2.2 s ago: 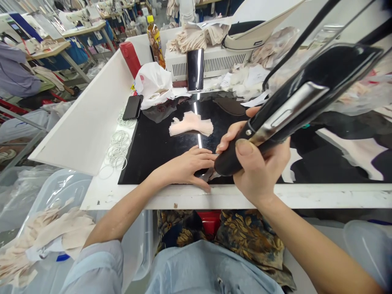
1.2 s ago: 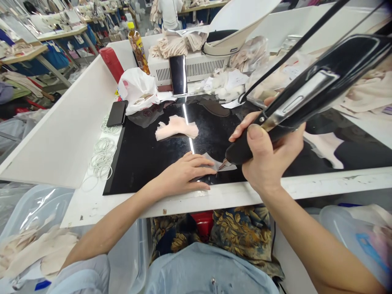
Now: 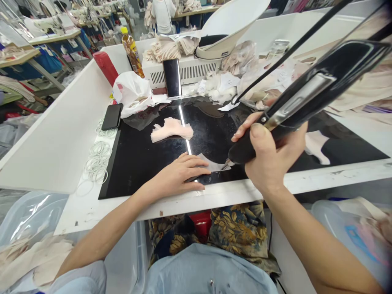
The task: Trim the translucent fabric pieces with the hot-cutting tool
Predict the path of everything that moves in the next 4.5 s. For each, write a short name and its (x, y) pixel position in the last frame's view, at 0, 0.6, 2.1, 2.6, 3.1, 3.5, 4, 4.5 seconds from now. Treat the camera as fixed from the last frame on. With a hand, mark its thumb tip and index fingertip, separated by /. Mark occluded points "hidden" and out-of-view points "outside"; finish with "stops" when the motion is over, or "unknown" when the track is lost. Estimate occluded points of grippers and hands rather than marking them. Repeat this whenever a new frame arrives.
black hot-cutting tool: (304, 102) (310, 101) (289, 75) stops
translucent fabric piece: (210, 165) (208, 166) (178, 147) (168, 129) (171, 129) stops
left hand: (205, 189)/(213, 175) (199, 169)/(204, 162) (180, 146)/(175, 137) (164, 127)/(162, 116) (166, 127)/(167, 118) (166, 125)/(167, 116) (232, 169)/(231, 167) (251, 179)/(251, 171)
right hand: (253, 124)/(271, 116) (259, 124)/(276, 111) (187, 145)/(184, 147) (173, 127)/(172, 128) (171, 130)/(173, 123) (181, 154)/(180, 153) (278, 168)/(267, 161) (261, 164)/(250, 162)

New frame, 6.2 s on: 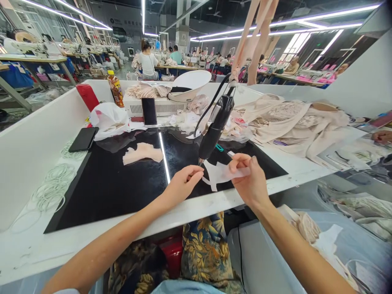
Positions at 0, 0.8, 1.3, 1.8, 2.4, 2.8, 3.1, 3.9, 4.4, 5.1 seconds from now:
translucent fabric piece: (224, 172) (172, 194) (165, 201) (158, 197) (158, 195) (163, 199) (156, 195) (157, 187) (168, 180) (170, 179)
left hand: (202, 174)/(205, 174) (174, 184)/(172, 186) (167, 190)/(165, 191) (155, 184)/(151, 188) (152, 183)/(148, 185) (162, 189)/(160, 190) (157, 180)/(154, 182) (155, 176)/(156, 176) (160, 183)/(162, 182) (158, 184)/(161, 180)
right hand: (252, 155)/(234, 159) (198, 183)/(195, 176) (174, 192)/(167, 189) (174, 194)/(175, 197) (174, 198)/(175, 202) (178, 187)/(171, 181) (171, 192)/(172, 194) (173, 182)/(172, 185) (183, 182)/(182, 182) (241, 167)/(243, 164)

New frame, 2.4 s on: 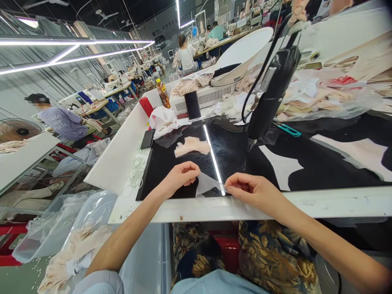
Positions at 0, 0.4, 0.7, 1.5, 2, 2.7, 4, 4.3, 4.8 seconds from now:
translucent fabric piece: (207, 184) (213, 188) (205, 184) (206, 177) (216, 170) (219, 169) (219, 169) (212, 171) (212, 171)
translucent fabric piece: (358, 153) (358, 153) (358, 153) (358, 153) (358, 153) (345, 144) (294, 157) (238, 182) (226, 187)
left hand: (200, 173)/(198, 175) (211, 178)/(209, 180) (206, 170)/(202, 172) (203, 166)/(204, 167) (209, 174)/(211, 173) (207, 175)/(209, 171) (210, 176)/(214, 174) (235, 196)/(238, 189) (221, 182)/(215, 188)
right hand: (225, 190)/(227, 194) (229, 178)/(221, 172) (221, 183)/(223, 186) (223, 174)/(222, 176) (235, 174)/(233, 174) (343, 156)/(350, 151) (304, 149)/(297, 155) (244, 179)/(243, 184) (240, 186)/(239, 190)

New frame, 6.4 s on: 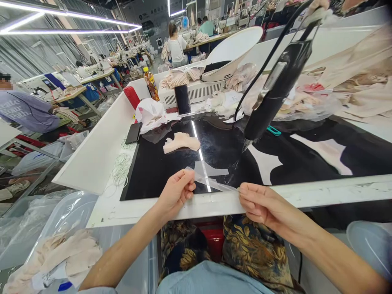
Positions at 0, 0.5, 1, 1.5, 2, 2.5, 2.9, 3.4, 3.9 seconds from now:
left hand: (197, 171)/(189, 182) (196, 173)/(187, 181) (195, 177)/(187, 185) (192, 177)/(184, 183) stops
right hand: (239, 191)/(249, 203) (236, 193)/(243, 202) (240, 186)/(246, 196) (239, 188)/(246, 198) (239, 187)/(245, 196) (239, 183)/(243, 189) (243, 182)/(247, 185) (245, 185)/(249, 185) (247, 192)/(249, 192)

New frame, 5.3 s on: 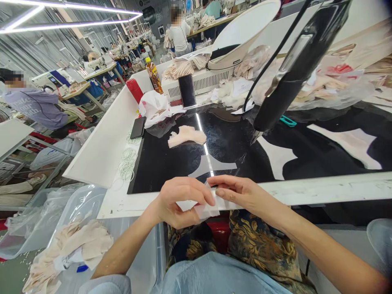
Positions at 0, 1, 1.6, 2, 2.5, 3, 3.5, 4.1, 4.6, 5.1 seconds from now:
translucent fabric piece: (209, 206) (211, 172) (210, 163) (209, 164) (210, 164) (210, 164) (210, 164) (213, 163) (213, 163) (218, 165)
left hand: (204, 208)/(203, 215) (204, 164)/(207, 166) (206, 161)/(207, 165) (201, 164)/(200, 165) (204, 166)/(200, 170) (205, 166)/(200, 171) (205, 167)/(200, 170) (213, 167)/(213, 167) (215, 168)/(213, 165) (218, 172)/(214, 167)
right hand: (214, 191)/(207, 183) (215, 167)/(220, 175) (220, 160)/(218, 162) (218, 160)/(214, 157) (217, 163)/(215, 160) (217, 163)/(214, 161) (217, 163)/(214, 161) (215, 162)/(214, 161) (215, 162)/(214, 162) (233, 153)/(228, 146)

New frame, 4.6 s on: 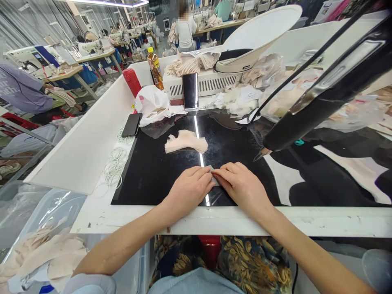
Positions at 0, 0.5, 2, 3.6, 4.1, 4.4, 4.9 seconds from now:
black hot-cutting tool: (325, 98) (325, 98) (272, 104) hidden (258, 110) (304, 97) outside
translucent fabric piece: (213, 176) (219, 179) (225, 184) stops
left hand: (216, 184)/(213, 179) (219, 188)/(213, 181) (222, 196)/(216, 185) (222, 197)/(215, 183) (222, 197)/(215, 184) (221, 196)/(216, 184) (217, 193)/(217, 185)
right hand: (216, 175)/(214, 174) (239, 170)/(234, 161) (223, 130)/(254, 111) unknown

